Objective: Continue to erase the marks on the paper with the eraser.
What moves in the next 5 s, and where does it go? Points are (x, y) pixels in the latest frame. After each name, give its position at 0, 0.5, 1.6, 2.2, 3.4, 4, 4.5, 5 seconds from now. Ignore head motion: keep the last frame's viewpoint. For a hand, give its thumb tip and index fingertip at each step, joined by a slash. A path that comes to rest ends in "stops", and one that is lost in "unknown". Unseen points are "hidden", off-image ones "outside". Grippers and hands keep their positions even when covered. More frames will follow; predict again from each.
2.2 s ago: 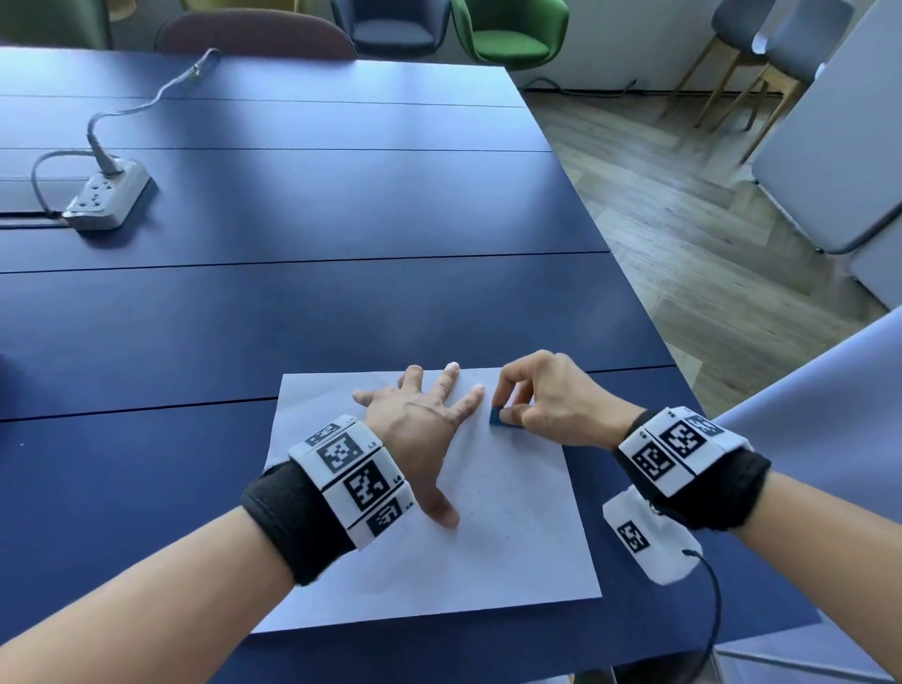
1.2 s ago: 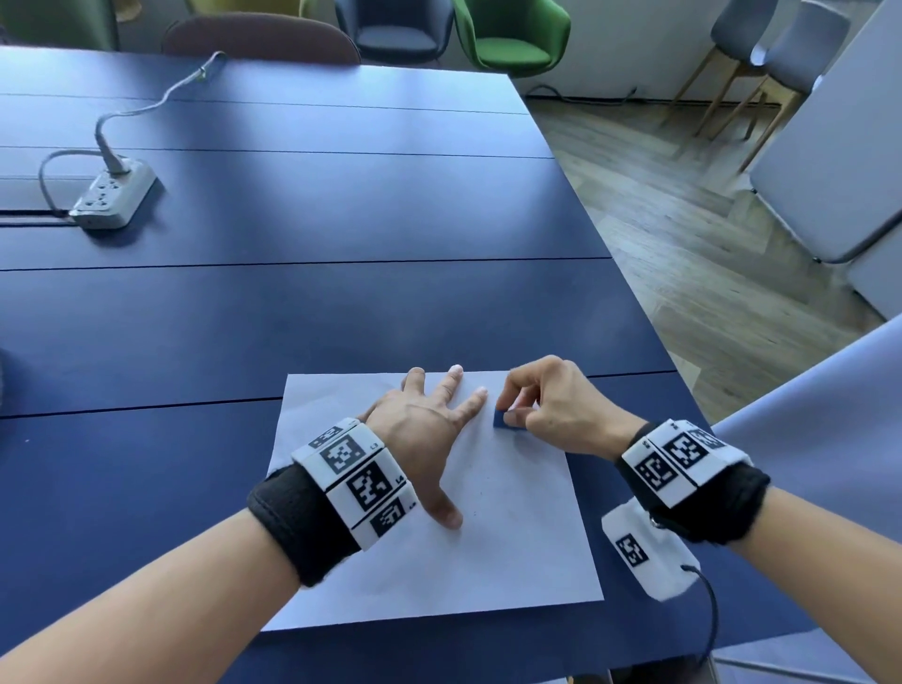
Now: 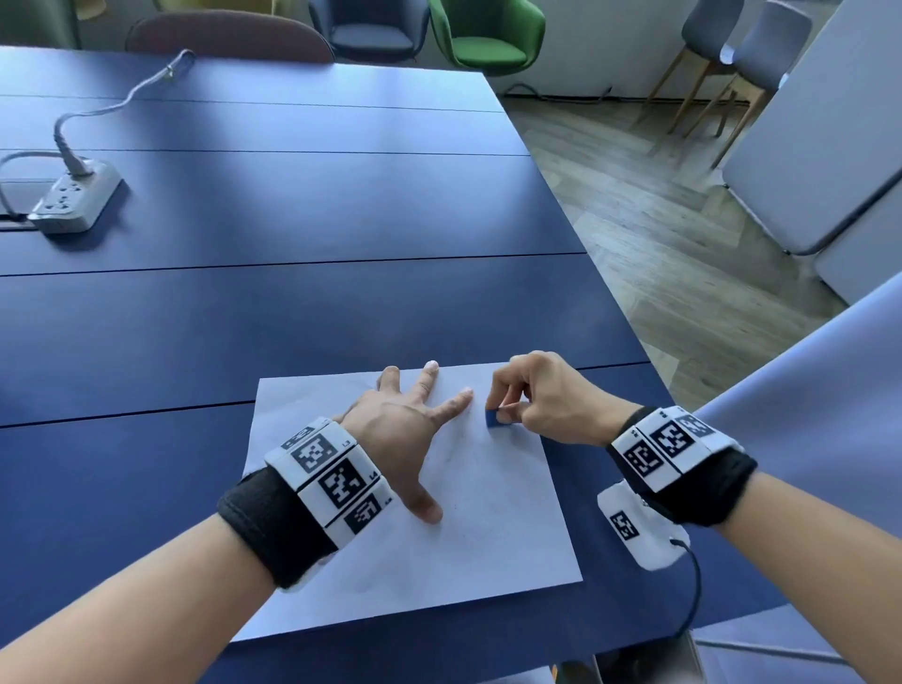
small blue eraser: (493, 419) (508, 435) (478, 433) (470, 440) (479, 456) (484, 485) (471, 450) (495, 461)
right hand: (505, 415)/(490, 418) (519, 431)/(508, 433) (487, 434)/(477, 434) (480, 438)/(468, 438) (492, 452)/(476, 456) (493, 473)/(478, 477) (485, 444)/(469, 448) (509, 457)/(492, 459)

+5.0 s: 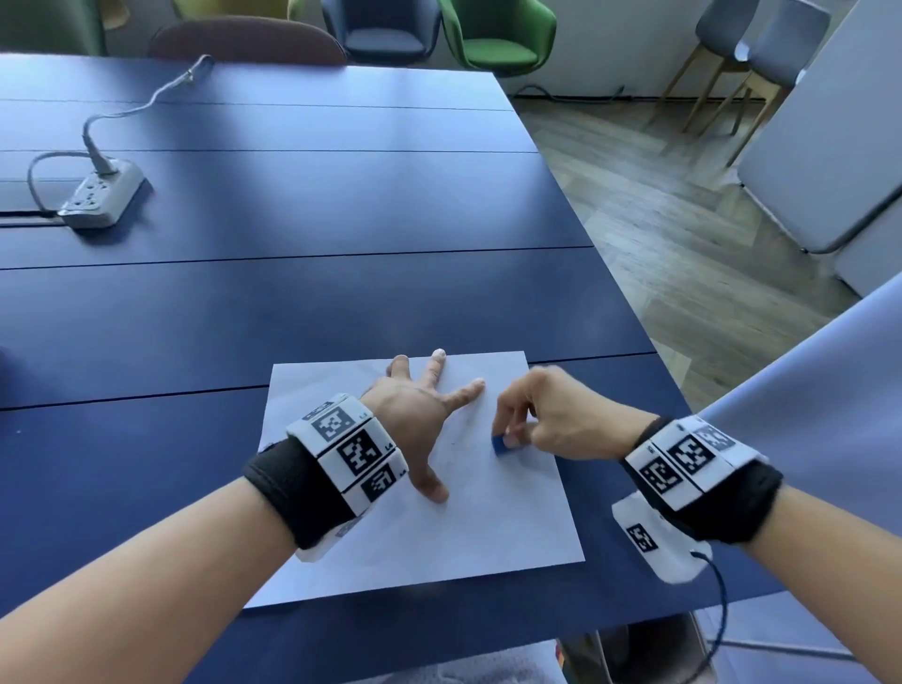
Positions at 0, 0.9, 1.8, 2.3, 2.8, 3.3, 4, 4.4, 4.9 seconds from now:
small blue eraser: (500, 444) (520, 488) (536, 500) (496, 481) (484, 487) (478, 494) (526, 521) (527, 507) (501, 470)
left hand: (439, 502)/(484, 378) (440, 501)/(484, 376) (441, 501)/(483, 377) (443, 499)/(485, 378) (445, 504)/(486, 394) (433, 540)/(487, 389) (431, 538)/(484, 390) stops
right hand: (514, 440)/(497, 443) (526, 478)/(512, 482) (543, 491)/(531, 495) (509, 474)/(492, 480) (499, 479)/(486, 489) (495, 481)/(472, 492) (537, 506)/(517, 517) (536, 496)/(521, 504) (515, 468)/(501, 470)

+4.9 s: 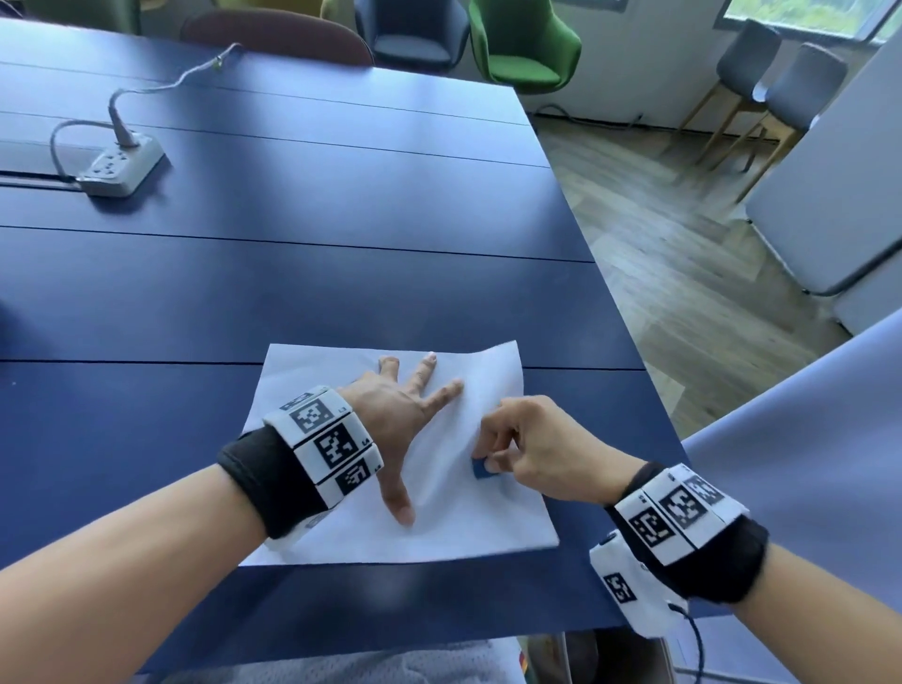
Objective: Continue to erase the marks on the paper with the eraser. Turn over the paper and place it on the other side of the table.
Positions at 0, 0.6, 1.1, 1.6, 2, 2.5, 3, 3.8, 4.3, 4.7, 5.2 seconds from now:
small blue eraser: (482, 468) (472, 440) (472, 417) (472, 450) (554, 357) (566, 354) hidden hidden hidden hidden hidden
white sheet of paper: (397, 456) (397, 456) (397, 456) (397, 456) (397, 456) (397, 456) (397, 456) (390, 471) (365, 438) (340, 380) (300, 340)
left hand: (401, 526)/(462, 379) (403, 528)/(440, 370) (404, 525)/(439, 367) (405, 524)/(438, 366) (400, 515)/(440, 368) (388, 509)/(424, 368) (296, 390)/(296, 330) (267, 362)/(275, 346) (229, 296)/(255, 354) (205, 280)/(211, 291) (116, 236)/(127, 222)
right hand: (496, 468)/(482, 467) (478, 435)/(470, 436) (479, 417)/(470, 417) (476, 448)/(467, 447) (555, 362)/(548, 356) (568, 355)/(563, 350) (494, 362)/(493, 346) (489, 365)/(480, 366) (482, 324)/(476, 327) (486, 289)/(476, 275) (501, 283)/(491, 257)

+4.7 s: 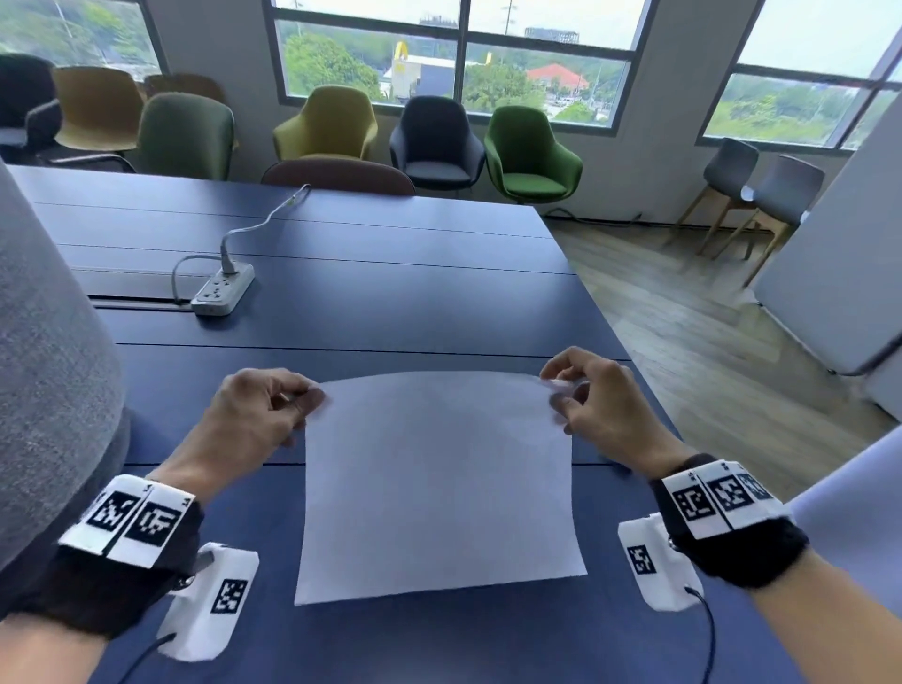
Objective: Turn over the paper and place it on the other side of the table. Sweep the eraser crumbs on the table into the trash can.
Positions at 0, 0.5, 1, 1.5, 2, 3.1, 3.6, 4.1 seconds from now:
small blue eraser: hidden hidden hidden (617, 455) hidden (611, 405) stops
white sheet of paper: (440, 482) (436, 455) (437, 403) (434, 398) (503, 363) (546, 394) stops
left hand: (322, 395)/(329, 404) (299, 375)/(313, 366) (301, 360)/(320, 354) (304, 331)/(321, 335) (392, 272)/(391, 283) (429, 323)/(412, 335) (253, 599)/(190, 550) (501, 630)/(450, 541)
right hand: (554, 396)/(545, 386) (577, 397)/(571, 378) (572, 392)/(572, 374) (584, 382)/(596, 352) (624, 460)/(633, 456) (615, 399)/(633, 405) (611, 589)/(625, 581) (639, 633)/(631, 592)

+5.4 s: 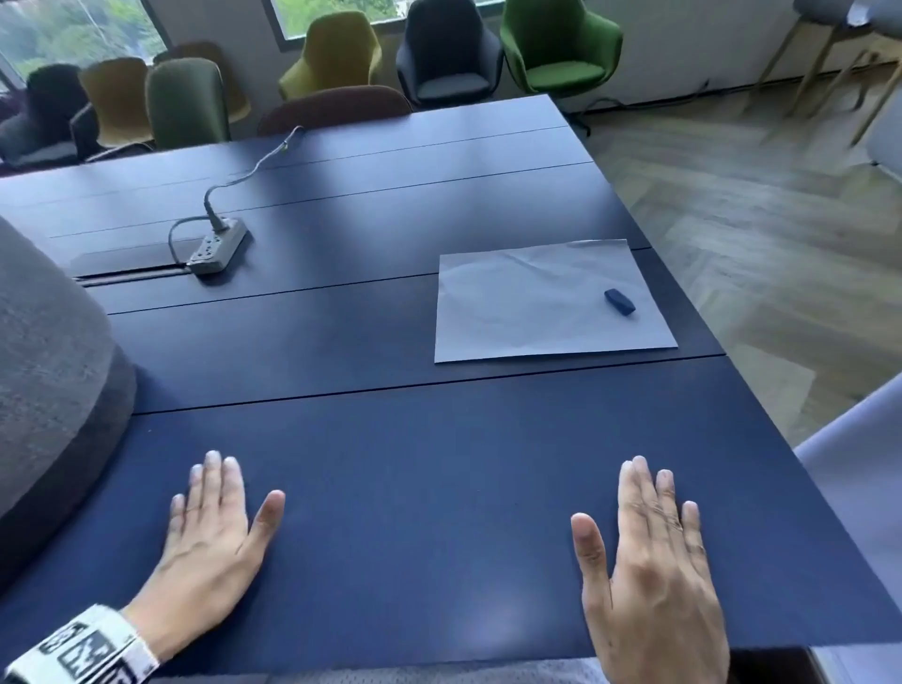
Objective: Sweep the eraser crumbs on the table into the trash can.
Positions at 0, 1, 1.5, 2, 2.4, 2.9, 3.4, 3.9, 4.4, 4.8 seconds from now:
left hand: (292, 496)/(250, 444) (451, 512)/(394, 466) (265, 452)/(326, 401) (236, 544)/(298, 464) (221, 551)/(288, 468) (195, 553)/(271, 465) (274, 488)/(271, 426) (482, 470)/(444, 395) (745, 465)/(726, 406) (625, 387)/(617, 344)
right hand: (578, 516)/(622, 473) (578, 522)/(617, 473) (378, 626)/(411, 526) (512, 501)/(547, 448) (318, 555)/(358, 474) (301, 495)/(356, 420) (528, 444)/(592, 399) (846, 543)/(834, 470) (675, 538)/(706, 475) (557, 545)/(590, 502)

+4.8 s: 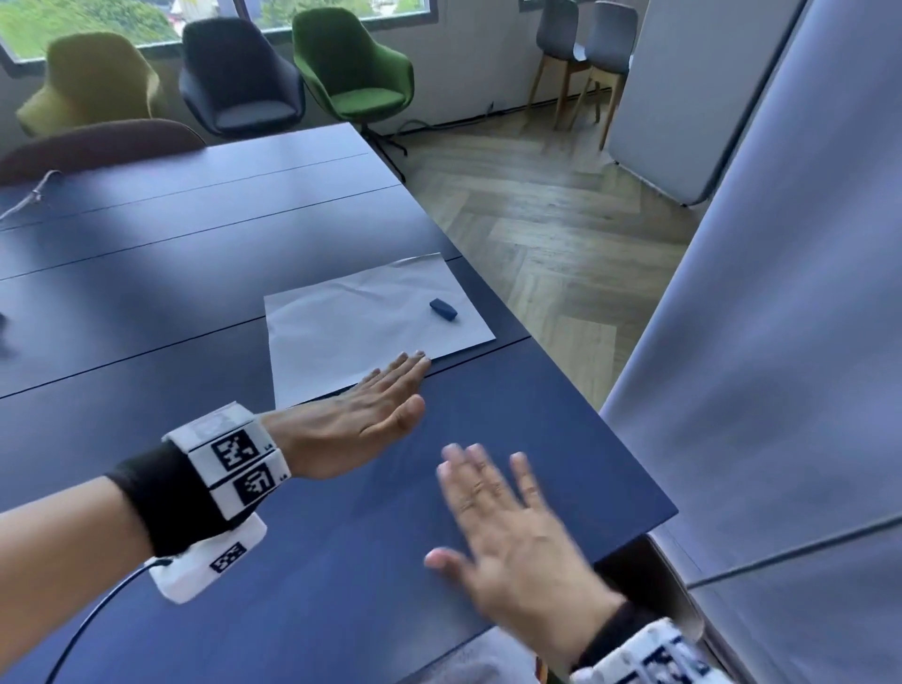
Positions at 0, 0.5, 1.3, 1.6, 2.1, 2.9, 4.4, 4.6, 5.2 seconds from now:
beige trash can: (651, 585) (651, 585) (651, 585) (651, 585) (651, 585) (651, 585) (651, 585) (692, 493) (798, 496)
left hand: (436, 394)/(436, 353) (433, 405)/(434, 354) (433, 400)/(429, 351) (465, 407)/(456, 354) (549, 488)/(523, 409) (518, 387)/(496, 358) (499, 516)/(565, 391) (504, 515)/(566, 388) (510, 506)/(556, 388)
right hand: (427, 550)/(454, 497) (366, 554)/(400, 459) (479, 497)/(519, 468) (341, 637)/(367, 507) (502, 527)/(541, 460) (457, 558)/(478, 487) (615, 620)/(619, 641) (626, 627)/(627, 626) (689, 570)/(703, 585)

